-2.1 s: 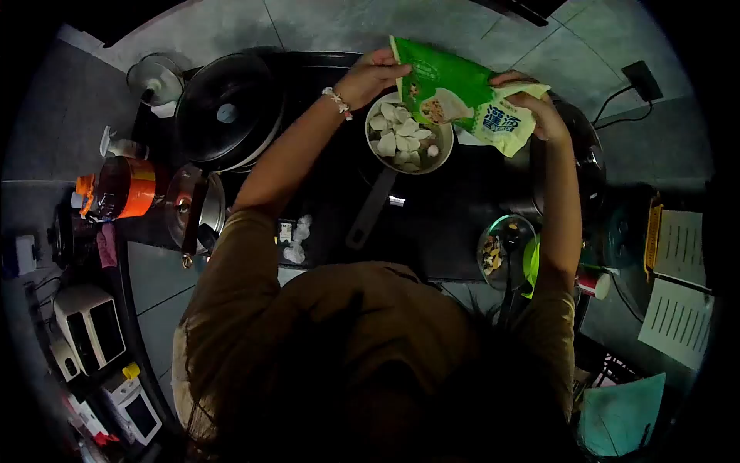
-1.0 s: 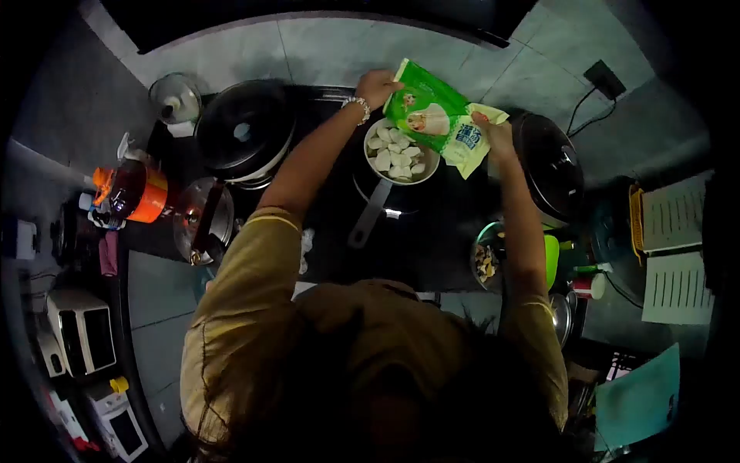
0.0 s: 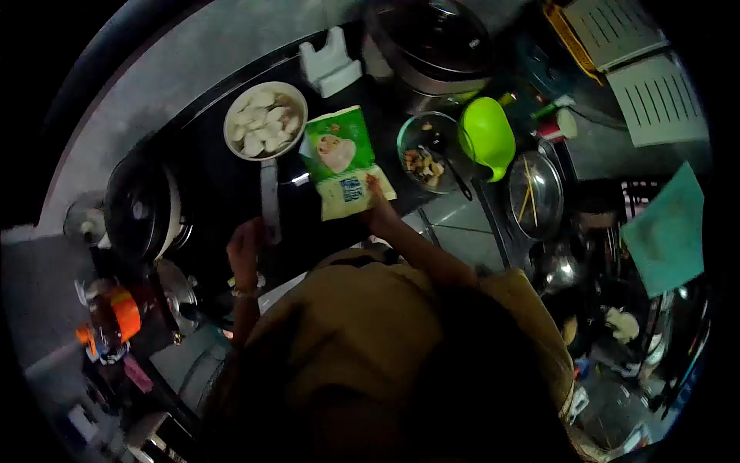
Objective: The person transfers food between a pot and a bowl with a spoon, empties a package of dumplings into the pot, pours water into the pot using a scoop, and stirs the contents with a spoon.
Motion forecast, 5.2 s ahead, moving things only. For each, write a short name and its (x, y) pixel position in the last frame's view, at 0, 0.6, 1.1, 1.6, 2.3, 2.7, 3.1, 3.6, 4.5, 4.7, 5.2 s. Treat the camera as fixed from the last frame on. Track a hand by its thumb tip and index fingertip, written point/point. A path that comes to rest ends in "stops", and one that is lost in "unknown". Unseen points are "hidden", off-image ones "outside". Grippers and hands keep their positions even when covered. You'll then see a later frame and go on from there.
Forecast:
black long-handled spoon: (449, 164) (448, 162) (466, 175) (548, 266) (561, 321) (569, 306) (568, 308) (570, 308) (565, 305) (559, 297) (570, 302)
left hand: (252, 226)/(260, 222) (267, 223)/(272, 218) (295, 220)/(300, 212) (470, 284)/(471, 287) (558, 326)/(549, 328) (572, 317)/(568, 318) (576, 320)/(570, 318) (577, 318)/(572, 320) (571, 314)/(567, 317) (564, 309)/(565, 302) (574, 312)/(579, 306)
right hand: (373, 181)/(355, 185) (463, 176)/(468, 172) (472, 203)/(472, 187) (559, 304)/(555, 291) (558, 342)/(558, 337) (577, 331)/(579, 328) (591, 302)/(599, 297) (589, 298)/(596, 293) (585, 291)/(592, 286) stops

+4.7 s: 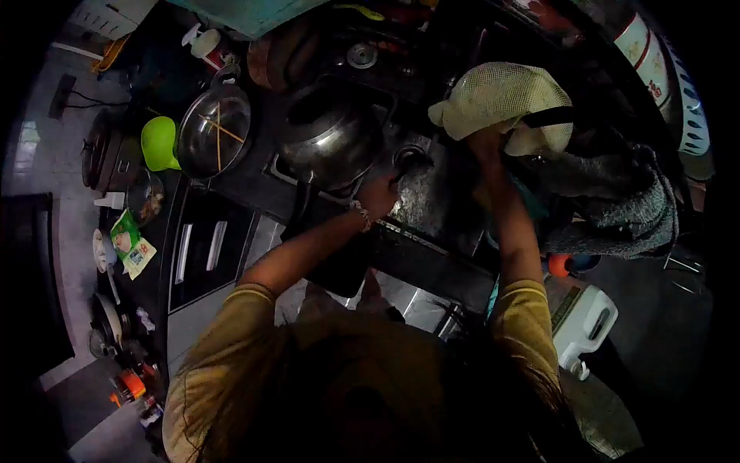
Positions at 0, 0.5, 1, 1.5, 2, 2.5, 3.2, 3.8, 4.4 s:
black long-handled spoon: (401, 174) (403, 168) (379, 161) (311, 169) (235, 184) (164, 203) (76, 258) stops
left hand: (395, 188)/(395, 176) (392, 182)/(396, 167) (378, 173)/(376, 156) (385, 176)/(380, 173) (287, 245)/(299, 228) (156, 347)/(158, 343) (111, 309)/(113, 307) (110, 317)/(110, 315) (109, 311)/(108, 309)
right hand: (465, 123)/(467, 106) (468, 122)/(472, 107) (465, 119)/(471, 106) (393, 220)/(391, 210) (399, 204)/(407, 184) (162, 215)/(173, 200) (81, 251)/(75, 254) (87, 245)/(83, 251) (87, 250)/(82, 255)

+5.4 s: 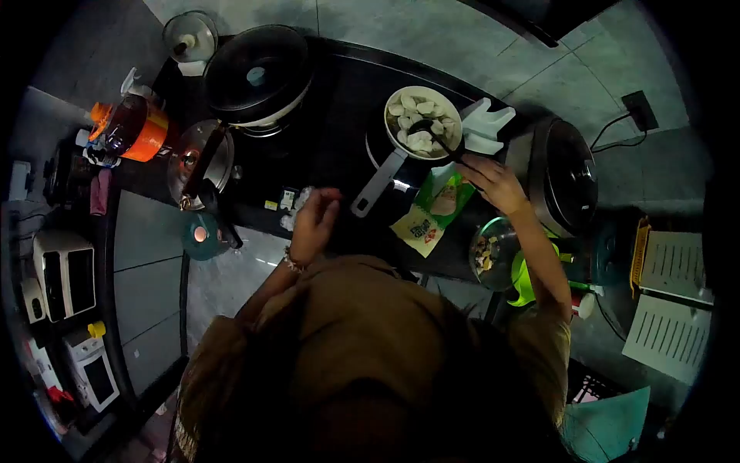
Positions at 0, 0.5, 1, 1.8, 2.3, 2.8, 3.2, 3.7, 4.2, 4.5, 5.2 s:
black long-handled spoon: (443, 145) (446, 150) (453, 161) (446, 155) (459, 143) (451, 116) (451, 119) (479, 128) (463, 129) (460, 155) (461, 160)
left hand: (335, 204)/(337, 196) (336, 206)/(337, 196) (335, 209)/(335, 199) (343, 211)/(343, 201) (354, 213)/(353, 201) (354, 214)/(352, 200) (348, 215)/(346, 202) (372, 216)/(361, 188) stops
right hand: (477, 178)/(459, 166) (469, 186)/(465, 171) (472, 192)/(470, 179) (461, 186)/(463, 176) (470, 170)/(471, 157) (460, 146)/(459, 128) (463, 153)/(459, 130) (480, 152)/(483, 136) (470, 166)/(473, 152) (475, 185)/(470, 167) (474, 191)/(471, 177)

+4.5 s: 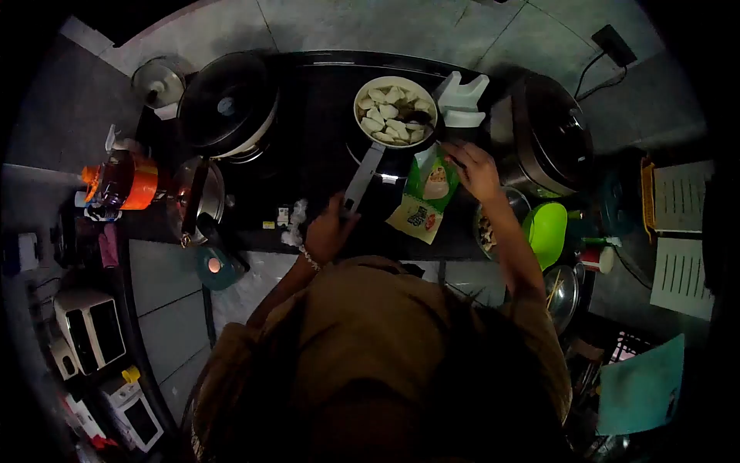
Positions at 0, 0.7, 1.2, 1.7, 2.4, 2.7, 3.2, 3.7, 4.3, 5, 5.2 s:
black long-handled spoon: (434, 135) (435, 140) (446, 169) (455, 195) (445, 194) (430, 202) (478, 224) (543, 358) hidden hidden hidden
green plastic water scoop: (546, 234) (546, 234) (546, 234) (546, 234) (548, 230) (548, 232) (581, 269) (547, 396) (536, 424) (539, 426) (545, 430)
left hand: (356, 218)/(341, 193) (357, 217)/(343, 194) (366, 223)/(358, 194) (455, 215)/(458, 224) (439, 230)/(438, 232) (420, 230)/(422, 238) (477, 257)/(479, 256) (530, 381)/(525, 369) (530, 408)/(531, 399) (542, 409)/(539, 401) (548, 414)/(549, 405)
right hand: (456, 162)/(446, 145) (456, 168)/(449, 155) (477, 202)/(465, 191) (471, 262)/(472, 250) (533, 258)/(533, 270) (530, 246)/(530, 248) (561, 299)/(552, 297) (509, 389)/(508, 388) (520, 441)/(522, 441) (544, 419)/(552, 417) (548, 422)/(552, 422)

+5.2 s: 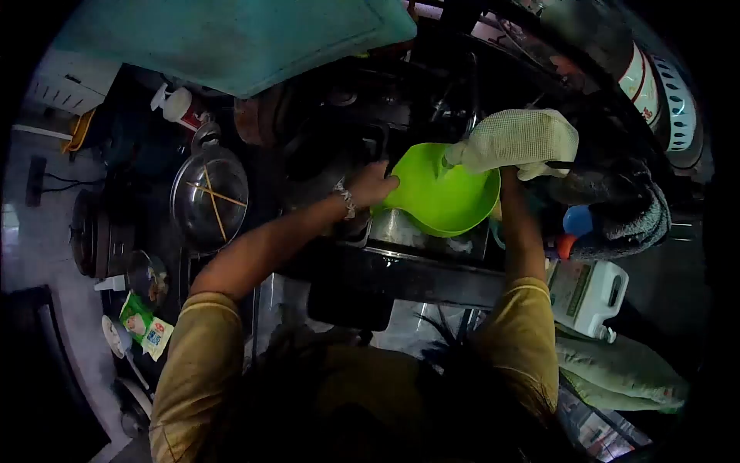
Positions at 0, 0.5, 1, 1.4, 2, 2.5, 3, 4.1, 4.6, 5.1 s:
black long-handled spoon: hidden hidden hidden hidden hidden hidden hidden (90, 371) (82, 357) (82, 357)
green plastic water scoop: (443, 189) (435, 189) (438, 182) (446, 181) (436, 187) (417, 202) (231, 293) (102, 359) stops
left hand: (398, 180)/(392, 169) (397, 181)/(381, 163) (407, 194)/(381, 172) (402, 195)/(395, 179) (396, 199)/(382, 177) (374, 214)/(366, 192) (219, 318)/(215, 294) (99, 380)/(102, 380) (91, 372)/(92, 372) (90, 371)/(91, 372)
right hand: (486, 136)/(495, 122) (474, 183)/(467, 174) (483, 171)/(481, 154) (509, 129)/(507, 128) (505, 121)/(506, 121) (477, 156)/(477, 151) (406, 210)/(401, 201) (130, 278)/(137, 275) stops

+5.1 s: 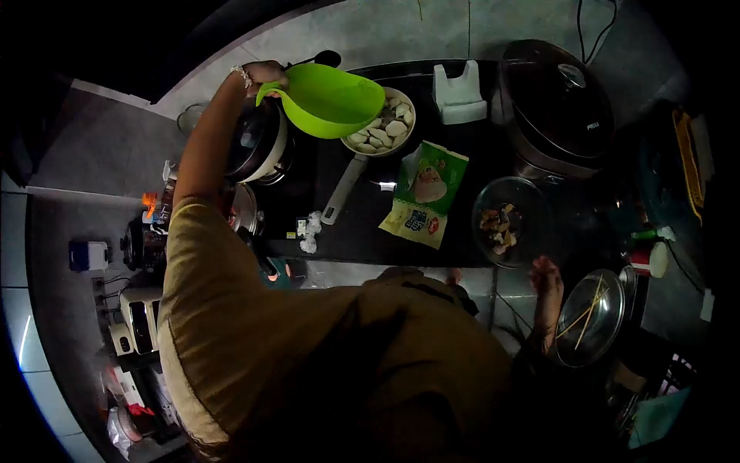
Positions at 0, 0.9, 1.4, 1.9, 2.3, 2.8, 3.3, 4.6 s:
black long-handled spoon: (309, 61) (312, 58) (318, 55) (318, 54) (317, 54) (323, 49) (330, 43) (294, 57)
green plastic water scoop: (331, 100) (329, 98) (332, 97) (331, 97) (327, 98) (328, 94) (329, 88) (312, 107)
left hand: (288, 86)/(287, 90) (290, 76)/(287, 82) (294, 73)/(289, 78) (297, 71)/(293, 75) (289, 73)/(286, 75) (300, 64)/(293, 63) (306, 61)/(302, 58) (273, 87)/(273, 82)
right hand: (551, 266)/(543, 258) (548, 267)/(540, 259) (549, 270)/(542, 261) (551, 271)/(543, 264) (551, 272)/(544, 264) (551, 273)/(543, 265) (551, 271)/(543, 264) (529, 250)/(522, 244)

